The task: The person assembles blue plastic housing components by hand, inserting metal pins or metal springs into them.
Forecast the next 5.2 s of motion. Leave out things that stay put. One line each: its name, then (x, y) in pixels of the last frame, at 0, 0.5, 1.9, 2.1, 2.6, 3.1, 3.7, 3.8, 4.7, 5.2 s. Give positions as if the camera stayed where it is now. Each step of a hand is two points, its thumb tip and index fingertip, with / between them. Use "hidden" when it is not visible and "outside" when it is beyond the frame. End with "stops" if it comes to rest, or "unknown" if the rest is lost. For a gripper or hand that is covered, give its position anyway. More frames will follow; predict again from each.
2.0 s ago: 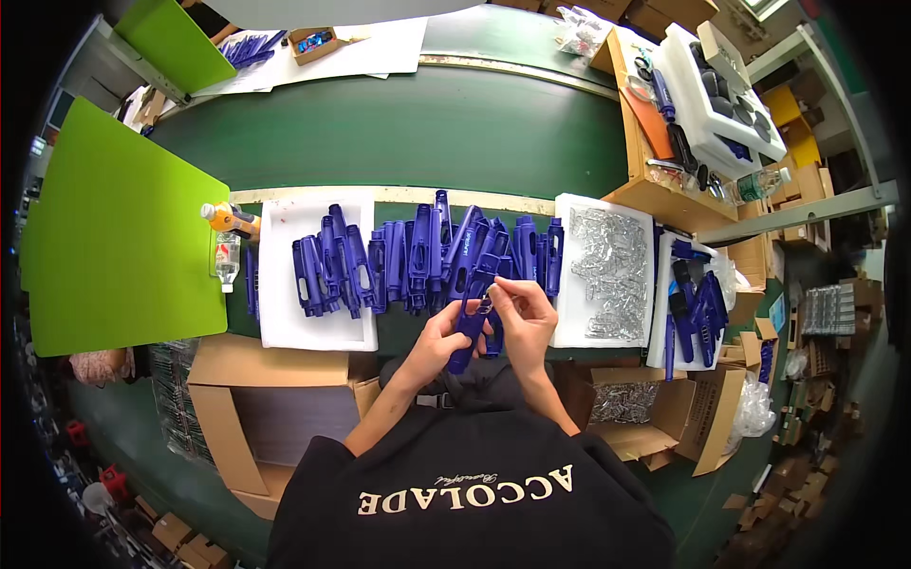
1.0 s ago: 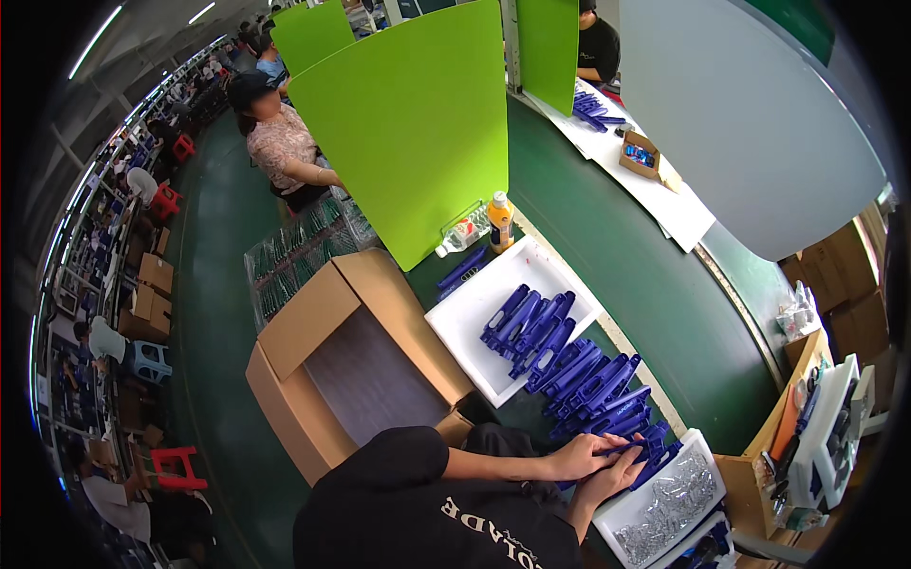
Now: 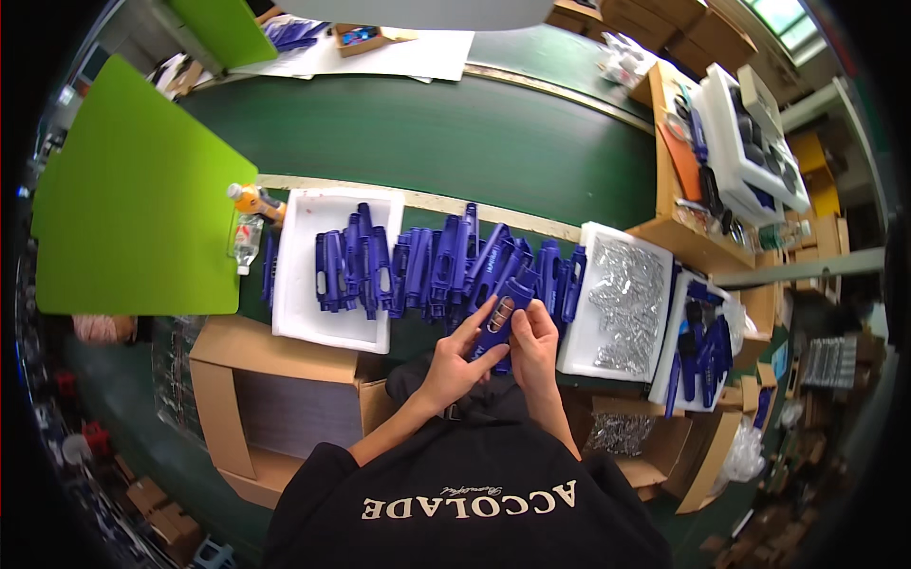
blue plastic housing: (503, 316) (513, 308) (562, 186) stops
blue plastic housing: hidden hidden (507, 316) (557, 308) (525, 313) (529, 327) (552, 318) stops
silver metal insert: (501, 314) (512, 306) (566, 175) stops
silver metal insert: hidden hidden hidden hidden (614, 322) (562, 314) hidden hidden hidden hidden
left hand: (504, 352)/(492, 297) (510, 340)/(501, 300) (455, 314)/(463, 306) (518, 308)/(511, 293) (511, 319)/(518, 314) (519, 347)/(530, 317) (533, 332)/(535, 336) (534, 337)/(538, 339) (537, 336)/(539, 339) (534, 340)/(537, 322)
right hand: (518, 311)/(513, 305) (523, 309)/(515, 303) (502, 338)/(512, 306) (551, 335)/(548, 332) (602, 325)/(611, 320) (550, 318)/(558, 307) (550, 322)/(574, 310) (558, 319)/(567, 304) (549, 317)/(545, 308) (550, 321)/(550, 308)

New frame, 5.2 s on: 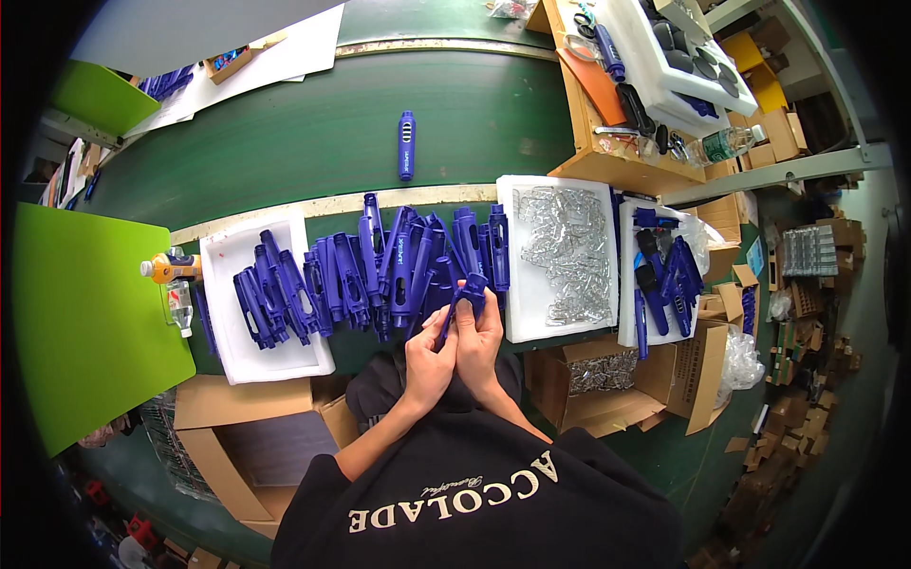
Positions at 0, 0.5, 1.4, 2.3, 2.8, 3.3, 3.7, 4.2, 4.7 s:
blue plastic housing: (461, 304) (449, 305) (443, 314) (452, 137) (400, 145) stops
blue plastic housing: hidden hidden hidden hidden (381, 258) (374, 297) (394, 325) (405, 319) (402, 292)
silver metal insert: hidden hidden (440, 315) (448, 121) (401, 131) stops
silver metal insert: hidden hidden hidden hidden hidden hidden hidden (559, 259) (441, 303)
left hand: (455, 326)/(455, 305) (456, 334)/(446, 299) (467, 345)/(440, 292) (402, 285)/(390, 275) (374, 280)/(365, 271) (367, 299)/(335, 281) (381, 301)/(392, 296) (406, 315)/(411, 305) (432, 318)/(413, 298)
right hand: (464, 303)/(462, 287) (487, 286)/(479, 270) (470, 303)/(459, 297) (447, 133)/(470, 132) (406, 255)/(387, 225) (398, 303)/(401, 287) (498, 272)/(496, 267) (551, 260)/(558, 260) (437, 323)/(444, 316)

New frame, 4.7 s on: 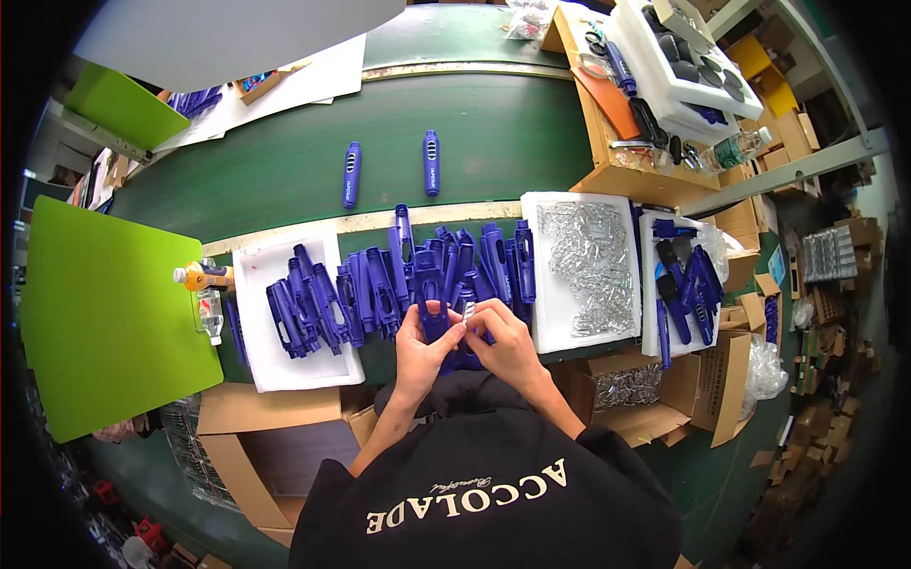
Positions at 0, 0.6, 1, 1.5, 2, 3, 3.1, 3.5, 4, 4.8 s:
blue plastic housing: (431, 302) (450, 331) (453, 317) (467, 312) (484, 311) (468, 312) (466, 311) (463, 279) (462, 163) (446, 162)
silver metal insert: (468, 312) (471, 309) (457, 324) hidden hidden (466, 313) (464, 314) (469, 270) (463, 149) (445, 150)
left hand: (460, 325)/(442, 307) (459, 336)/(456, 315) (465, 338)/(470, 321) (464, 326)/(468, 333) (477, 332)/(474, 309) (481, 350)/(458, 299) (481, 352)/(457, 301) (474, 332)/(435, 288) (410, 301)/(394, 293) (432, 311)/(444, 308)
right hand: (465, 331)/(472, 323) (493, 306)/(487, 299) (477, 324)/(469, 311) (479, 309)/(487, 284) (485, 309)/(480, 299) (486, 317)/(477, 305) (486, 317)/(476, 305) (460, 284)/(483, 261) (453, 162)/(471, 159) (485, 325)/(482, 306)

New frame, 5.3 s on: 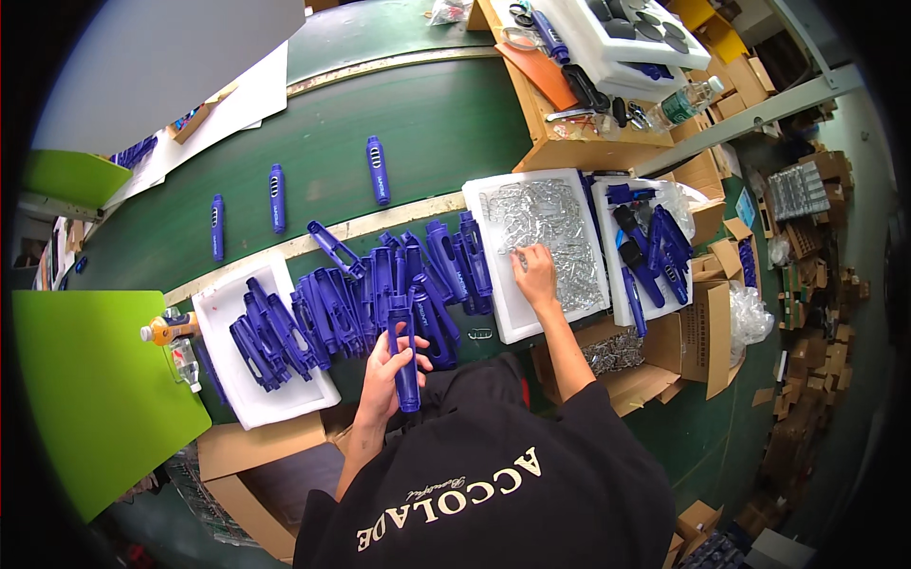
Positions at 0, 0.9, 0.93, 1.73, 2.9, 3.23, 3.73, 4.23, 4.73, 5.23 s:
blue plastic housing: (403, 356) (417, 340) (416, 341) (438, 321) (434, 328) (419, 332) (396, 270) (353, 168) (333, 181) (333, 181)
silver metal insert: (521, 257) (415, 344) (414, 345) hidden (427, 334) (418, 338) (391, 266) (353, 161) (331, 168) (331, 168)
left hand: (409, 348)/(406, 323) (422, 346)/(429, 343) (421, 344)/(429, 345) (441, 338)/(450, 334) (451, 356)/(432, 317) (444, 362)/(414, 313) (406, 289)/(390, 271) (370, 176)/(351, 179) (313, 272)/(331, 247) (314, 257)/(316, 251)
right hand: (514, 259)/(519, 250) (423, 329)/(425, 320) (421, 332)/(422, 321) (449, 316)/(441, 311) (452, 321)/(447, 312) (442, 321)/(429, 318) (437, 282)/(434, 271) (525, 277)/(521, 273) (523, 244)/(528, 235) (513, 256)/(522, 246)

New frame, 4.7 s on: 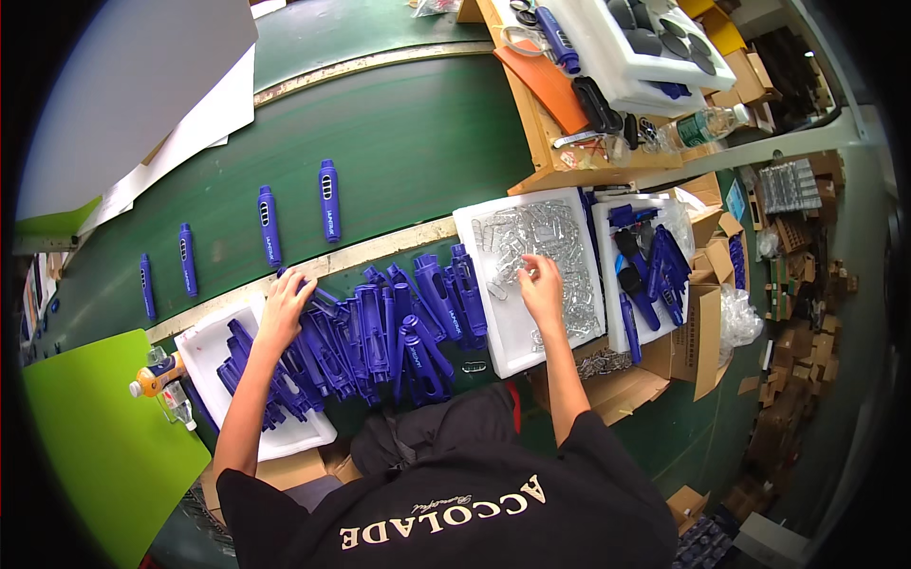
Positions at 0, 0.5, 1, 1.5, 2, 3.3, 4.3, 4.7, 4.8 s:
blue plastic housing: (313, 292) (315, 290) (374, 384) (405, 380) (412, 395) (442, 378) (423, 380) (319, 271) (299, 236)
silver metal insert: (521, 265) (518, 276) (463, 367) (424, 412) (412, 432) hidden (415, 398) (313, 271) (295, 232)
left hand: (297, 308)/(313, 281) (296, 292)/(298, 285) (376, 373)/(372, 353) (430, 393)/(412, 373) (429, 400)/(428, 382) (436, 383)/(443, 370) (436, 401)/(408, 354) (337, 283)/(323, 279) (313, 246)/(298, 247)
right hand: (519, 272)/(525, 261) (508, 281)/(518, 271) (458, 361)/(469, 362) (435, 388)/(434, 363) (428, 376)/(435, 373) (443, 366)/(433, 363) (436, 366)/(427, 355) (474, 315)/(475, 302) (497, 299)/(501, 289)

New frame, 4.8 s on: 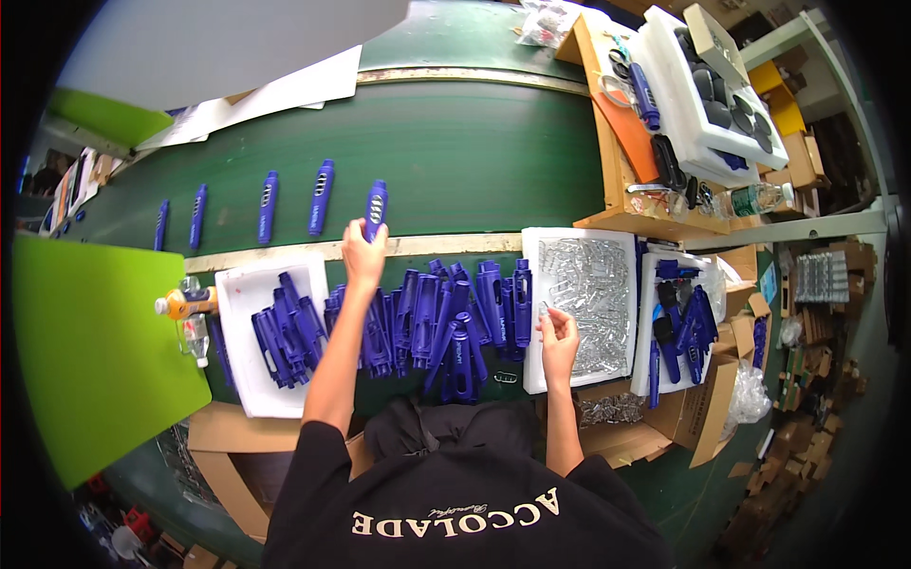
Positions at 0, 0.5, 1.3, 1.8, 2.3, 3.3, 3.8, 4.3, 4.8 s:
blue plastic housing: (374, 213) (362, 183) stops
blue plastic housing: hidden hidden (422, 323) (439, 335) (464, 351) (485, 339) (461, 349) (460, 336) (361, 182)
silver metal insert: (376, 208) (365, 173) stops
silver metal insert: hidden (552, 313) (526, 346) (490, 362) (461, 364) (456, 351) (453, 345) (456, 336) (362, 180)
left hand: (383, 227)/(368, 224) (404, 215)/(402, 196) (411, 319)/(421, 307) (435, 350)/(437, 341) (461, 372)/(465, 356) (471, 359)/(475, 344) (472, 375)/(451, 331) (460, 361)/(445, 319) (360, 190)/(352, 197)
right hand: (542, 317)/(547, 309) (540, 316)/(553, 307) (537, 339)/(531, 330) (501, 360)/(500, 346) (470, 354)/(472, 344) (481, 336)/(466, 332) (476, 340)/(467, 333) (473, 328)/(457, 323) (558, 302)/(567, 295)

